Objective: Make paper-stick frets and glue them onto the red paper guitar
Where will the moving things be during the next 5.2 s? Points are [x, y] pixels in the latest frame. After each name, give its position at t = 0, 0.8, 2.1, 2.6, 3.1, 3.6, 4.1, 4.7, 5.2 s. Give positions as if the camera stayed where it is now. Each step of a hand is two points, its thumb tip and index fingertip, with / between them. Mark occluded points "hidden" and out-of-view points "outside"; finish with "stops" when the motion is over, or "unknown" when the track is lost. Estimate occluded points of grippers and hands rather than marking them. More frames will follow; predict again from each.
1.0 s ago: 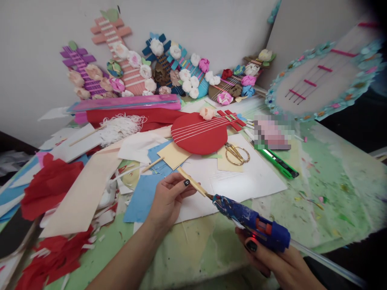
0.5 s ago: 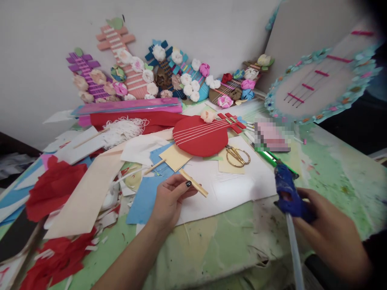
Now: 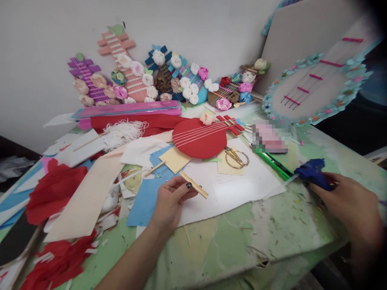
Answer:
left hand: [192, 184]/[189, 181] [189, 182]/[186, 179] [193, 186]/[191, 184] [193, 187]/[191, 186] [192, 187]/[188, 186] [187, 181]/[186, 177] stops
right hand: [310, 183]/[318, 177] [200, 191]/[200, 192] [203, 195]/[200, 198] [200, 200]/[198, 203] [199, 201]/[197, 205] [202, 200]/[200, 203] [200, 203]/[198, 206] stops

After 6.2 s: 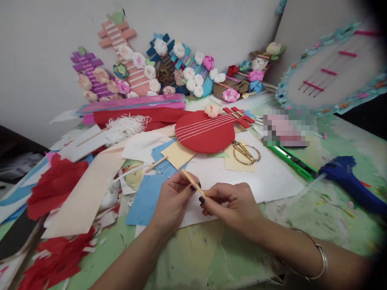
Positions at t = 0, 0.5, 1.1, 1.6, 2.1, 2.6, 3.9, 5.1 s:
rolled yellow paper stick: [194, 184] [195, 182] [195, 181] [194, 182] [191, 182] [193, 181] [201, 186] [213, 200]
left hand: [199, 185]/[194, 184] [201, 185]/[197, 184] [200, 185]/[199, 185] [199, 186]/[197, 186] [198, 185]/[195, 186] [199, 184]/[196, 181] [207, 191]/[208, 196] [218, 206]/[219, 217]
right hand: [205, 201]/[202, 205] [207, 198]/[202, 202] [208, 198]/[203, 202] [207, 199]/[202, 204] [206, 196]/[199, 195] [207, 193]/[201, 193] [210, 182]/[205, 180] [212, 189]/[210, 189]

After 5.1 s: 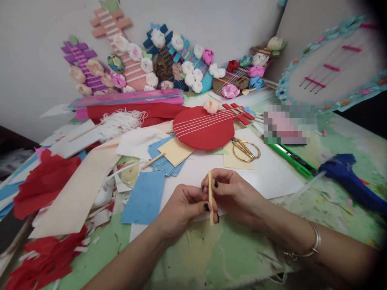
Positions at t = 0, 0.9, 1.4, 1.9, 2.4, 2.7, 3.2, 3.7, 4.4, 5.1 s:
rolled yellow paper stick: [211, 197] [217, 203] [218, 202] [218, 198] [211, 189] [210, 191] [212, 187] [212, 184] [213, 180] [206, 168]
left hand: [217, 204]/[217, 215] [223, 213]/[223, 222] [225, 213]/[223, 222] [222, 209]/[220, 211] [216, 199]/[212, 199] [217, 200]/[212, 202] [215, 196]/[213, 197] [211, 197]/[212, 197] [205, 195]/[214, 193] [194, 173]/[194, 171]
right hand: [210, 186]/[208, 187] [219, 188]/[219, 184] [218, 183]/[220, 181] [220, 171]/[222, 170] [225, 163]/[227, 163] [207, 188]/[210, 189] [210, 181]/[215, 184] [210, 180]/[216, 183] [212, 176]/[217, 178] [214, 166]/[214, 164]

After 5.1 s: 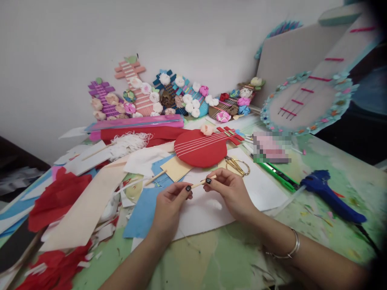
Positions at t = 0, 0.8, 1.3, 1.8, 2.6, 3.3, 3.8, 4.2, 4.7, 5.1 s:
rolled yellow paper stick: [201, 183] [187, 186] [169, 174] [183, 179] [192, 188] [190, 189] [193, 185] [187, 182] stops
red paper guitar: [204, 147] [205, 147] [201, 143] [206, 235] [204, 228] [204, 228] [200, 222] [192, 219] [189, 221] [189, 222]
left hand: [191, 187]/[191, 186] [176, 184]/[173, 185] [149, 181]/[150, 178] [167, 182]/[165, 178] [179, 188]/[184, 193] [177, 191]/[179, 199] [180, 185]/[183, 188] [176, 181]/[180, 174] stops
right hand: [208, 181]/[208, 180] [214, 163]/[212, 162] [217, 160]/[219, 157] [262, 234]/[252, 226] [204, 187]/[199, 189] [209, 183]/[199, 185] [213, 181]/[204, 183] [208, 179]/[197, 178] stops

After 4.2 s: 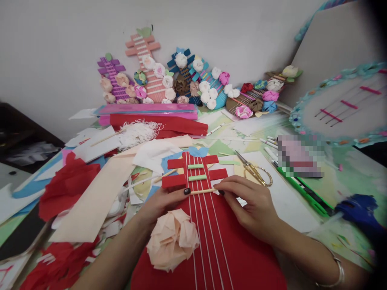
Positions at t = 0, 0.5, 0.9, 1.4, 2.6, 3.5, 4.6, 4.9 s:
rolled yellow paper stick: [203, 192] [203, 194] [203, 194] [202, 193] [200, 193] [200, 191] [205, 195] [204, 184]
left hand: [191, 191]/[193, 178] [192, 191]/[191, 177] [193, 191]/[190, 180] [194, 190]/[191, 179] [186, 199]/[189, 179] [189, 202]/[193, 193] [202, 199]/[208, 196] [197, 190]/[200, 192]
right hand: [228, 193]/[216, 191] [228, 194]/[216, 192] [226, 195]/[216, 193] [223, 192]/[215, 191] [222, 192]/[213, 192] [222, 192]/[215, 192] [220, 194]/[210, 195] [250, 173]/[251, 173]

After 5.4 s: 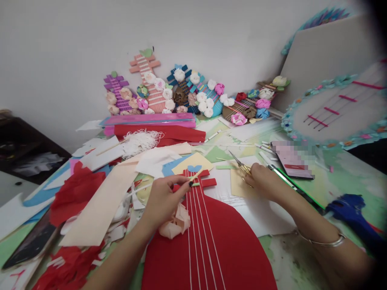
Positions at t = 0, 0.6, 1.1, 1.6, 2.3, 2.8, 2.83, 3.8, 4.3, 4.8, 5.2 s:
rolled yellow paper stick: [195, 177] [204, 172] [210, 178] [210, 179] [203, 188] [205, 190] [205, 190] [199, 193] [201, 193] [203, 192] [206, 191]
gold scissors: [244, 169] [235, 190] [231, 193] [231, 193] [234, 185] [225, 184] [224, 184] [220, 184] stops
left hand: [190, 184]/[193, 185] [207, 172]/[209, 173] [216, 180]/[218, 183] [214, 181]/[216, 187] [196, 191]/[199, 193] [198, 195]/[198, 195] [198, 195]/[198, 195] [185, 190]/[191, 193] [191, 193]/[196, 197] [198, 191]/[202, 196] [199, 193]/[202, 196]
right hand: [248, 176]/[252, 177] [222, 194]/[230, 197] [219, 195]/[227, 200] [217, 196]/[229, 201] [225, 191]/[236, 193] [217, 191]/[221, 188] [216, 191]/[220, 188] stops

